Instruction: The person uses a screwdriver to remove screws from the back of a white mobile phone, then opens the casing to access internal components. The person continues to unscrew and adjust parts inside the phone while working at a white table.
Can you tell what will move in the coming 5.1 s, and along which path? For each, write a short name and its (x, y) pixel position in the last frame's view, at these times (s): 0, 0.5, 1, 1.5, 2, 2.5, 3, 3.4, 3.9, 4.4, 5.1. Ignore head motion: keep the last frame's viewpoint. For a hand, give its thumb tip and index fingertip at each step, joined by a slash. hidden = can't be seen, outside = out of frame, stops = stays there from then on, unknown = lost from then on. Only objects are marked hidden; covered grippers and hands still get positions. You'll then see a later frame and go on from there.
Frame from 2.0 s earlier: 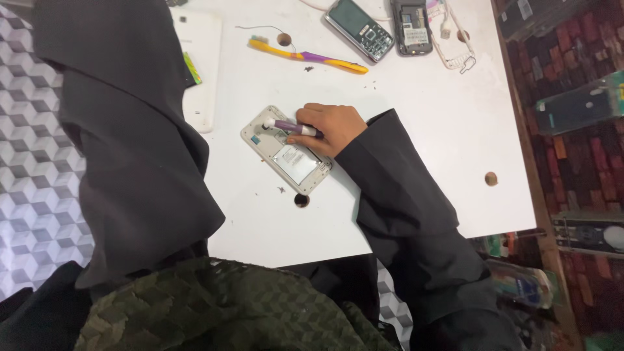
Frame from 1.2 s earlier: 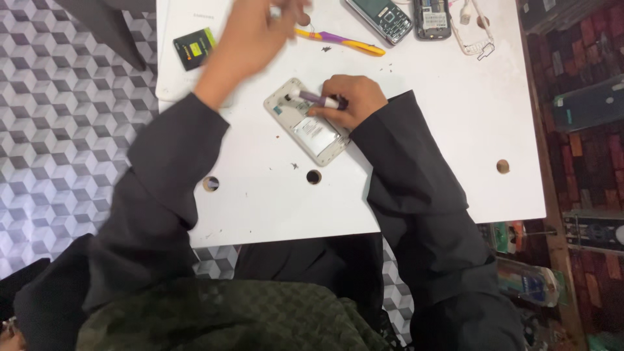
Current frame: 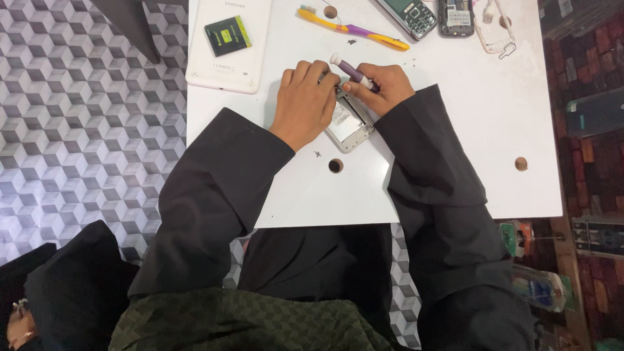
purple and white screwdriver: (356, 75) (358, 75) (362, 68) (381, 67) (361, 90) stops
left hand: (332, 92)/(336, 83) (337, 98)/(340, 83) (351, 116)/(344, 78) (357, 123)/(338, 57) (344, 106)/(339, 55) (349, 107)/(353, 53) (350, 107)/(348, 59) (350, 108)/(349, 61) (350, 108)/(348, 63) (350, 109)/(348, 64) (349, 108)/(348, 68)
right hand: (345, 86)/(355, 89) (345, 86)/(356, 90) (352, 80)/(364, 73) (371, 70)/(370, 64) (348, 99)/(350, 79) (355, 100)/(358, 86) stops

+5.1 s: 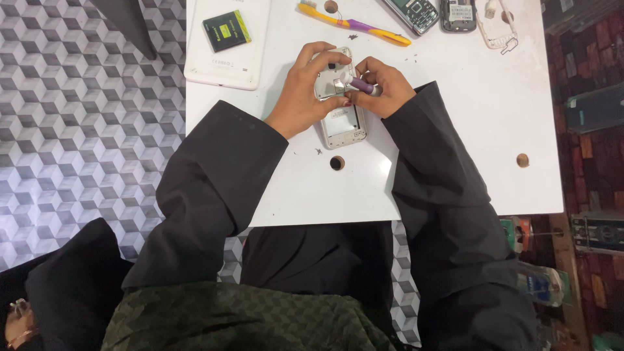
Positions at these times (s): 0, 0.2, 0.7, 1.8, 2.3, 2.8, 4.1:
white smartphone with open back: (339, 98) (341, 98) (342, 98) (342, 94) (347, 86) stops
purple and white screwdriver: (363, 86) (363, 87) (366, 85) (367, 76) (368, 66) (363, 68) (373, 63)
left hand: (348, 104)/(347, 65) (349, 105)/(347, 65) (350, 104)/(346, 61) (339, 96)/(338, 40) (345, 95)/(333, 31) (346, 90)/(332, 31) (347, 91)/(328, 34)
right hand: (350, 97)/(356, 82) (350, 96)/(357, 81) (353, 96)/(358, 78) (351, 98)/(357, 50) (353, 91)/(367, 55) stops

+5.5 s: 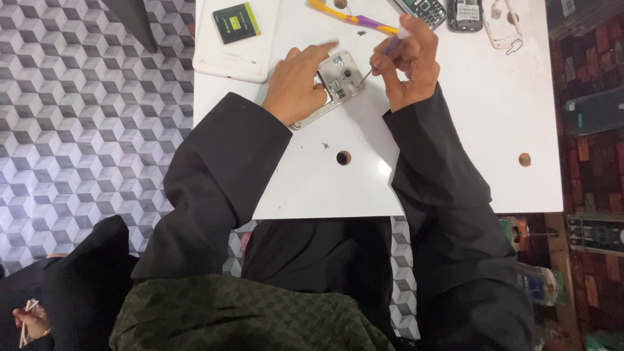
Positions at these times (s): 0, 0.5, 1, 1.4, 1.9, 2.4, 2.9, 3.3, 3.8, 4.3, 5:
white smartphone with open back: (320, 91) (318, 87) (318, 87) (318, 87) (319, 88) (318, 84) (319, 84) (319, 85) (329, 66) (343, 74) (339, 70)
purple and white screwdriver: (386, 53) (384, 48) (381, 47) (387, 50) (386, 54) (386, 55) (392, 53) (386, 48) (419, 41) (376, 72) (365, 78)
left hand: (318, 90)/(335, 45) (306, 82)/(335, 28) (306, 80)/(337, 30) (305, 81)/(339, 34) (309, 79)/(338, 50) (309, 80)/(338, 48) (309, 76)/(339, 46) (310, 75)/(339, 53) (316, 71)/(331, 32) (346, 84)/(335, 40) (342, 77)/(329, 33)
right hand: (376, 56)/(408, 23) (373, 53)/(406, 22) (378, 55)/(399, 25) (376, 57)/(404, 31) (377, 63)/(401, 38) (384, 62)/(407, 37) (381, 60)/(417, 36) (375, 62)/(406, 30) (389, 51)/(405, 14) (359, 79)/(370, 47) (346, 88)/(358, 45)

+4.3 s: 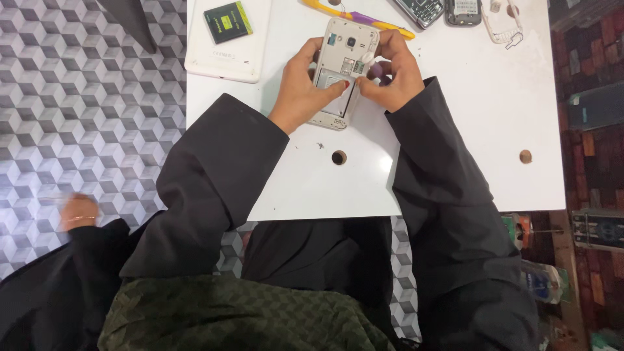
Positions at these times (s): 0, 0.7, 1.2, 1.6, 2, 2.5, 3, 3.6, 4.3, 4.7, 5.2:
white smartphone with open back: (341, 73) (337, 69) (352, 55) (360, 46) (359, 48) (353, 47) (354, 48) (315, 80) stops
purple and white screwdriver: (374, 70) (363, 76) (382, 67) (382, 66) (378, 70) (366, 75) (362, 77) (415, 33) (388, 45) stops
left hand: (344, 83)/(332, 38) (340, 76)/(326, 31) (341, 75)/(336, 34) (331, 74)/(341, 26) (335, 79)/(334, 32) (327, 76)/(324, 30) (320, 73)/(327, 23) (302, 73)/(321, 53) (329, 72)/(333, 55) (349, 104)/(351, 74) (349, 104)/(351, 76)
right hand: (357, 78)/(368, 45) (345, 87)/(356, 43) (358, 72)/(378, 29) (353, 76)/(363, 38) (350, 80)/(369, 49) (338, 78)/(361, 48) (336, 80)/(361, 44) (415, 39)/(418, 25) (385, 50)/(421, 15) (382, 51)/(414, 21) (382, 51)/(411, 26)

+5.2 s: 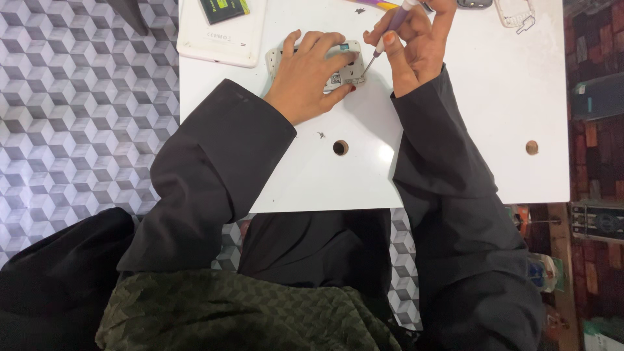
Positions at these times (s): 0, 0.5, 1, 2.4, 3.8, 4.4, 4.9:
purple and white screwdriver: (391, 27) (384, 38) (383, 44) (377, 58) (374, 62) stops
left hand: (350, 90)/(352, 61) (376, 95)/(375, 85) (416, 302)/(452, 306) (332, 82)/(348, 55) (341, 98)/(349, 56) stops
right hand: (386, 33)/(417, 5) (382, 38)/(401, 11) (379, 42)/(399, 20) (353, 67)/(395, 42) (372, 71)/(396, 48) (381, 64)/(391, 39) (368, 69)/(386, 48)

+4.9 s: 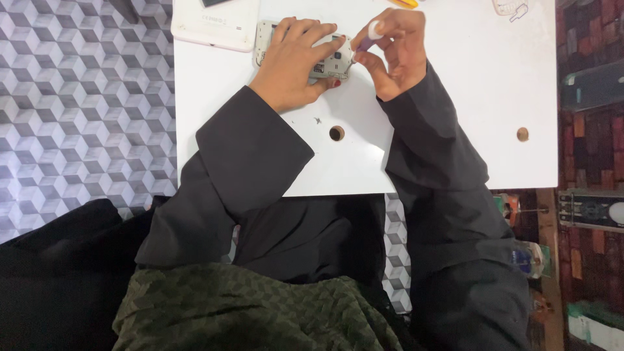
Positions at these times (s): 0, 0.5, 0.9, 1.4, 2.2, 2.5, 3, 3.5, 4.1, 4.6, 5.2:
white smartphone with open back: (303, 50) (302, 51) (303, 51) (303, 52) (302, 52) (302, 53) (302, 53) (314, 55) (348, 52) (355, 48) (356, 48)
purple and white screwdriver: (365, 44) (374, 38) (370, 44) (371, 42) (366, 43) (369, 38) (371, 35) (412, 16) (406, 16) (368, 27) (365, 29)
left hand: (334, 84)/(342, 41) (334, 88)/(342, 42) (336, 87)/(343, 43) (334, 87)/(342, 51) (334, 86)/(341, 52) (334, 87)/(340, 52) (336, 88)/(341, 52) (350, 90)/(353, 30) (346, 51)/(341, 4) (353, 76)/outside (359, 96)/(333, 6)
right hand: (361, 55)/(380, 32) (367, 46)/(394, 19) (358, 54)/(385, 31) (366, 56)/(392, 28) (353, 56)/(380, 28) (373, 50)/(388, 22) (376, 50)/(388, 21) (387, 30)/outside (395, 23)/(382, 14) (361, 41)/(361, 11) (370, 46)/(353, 35)

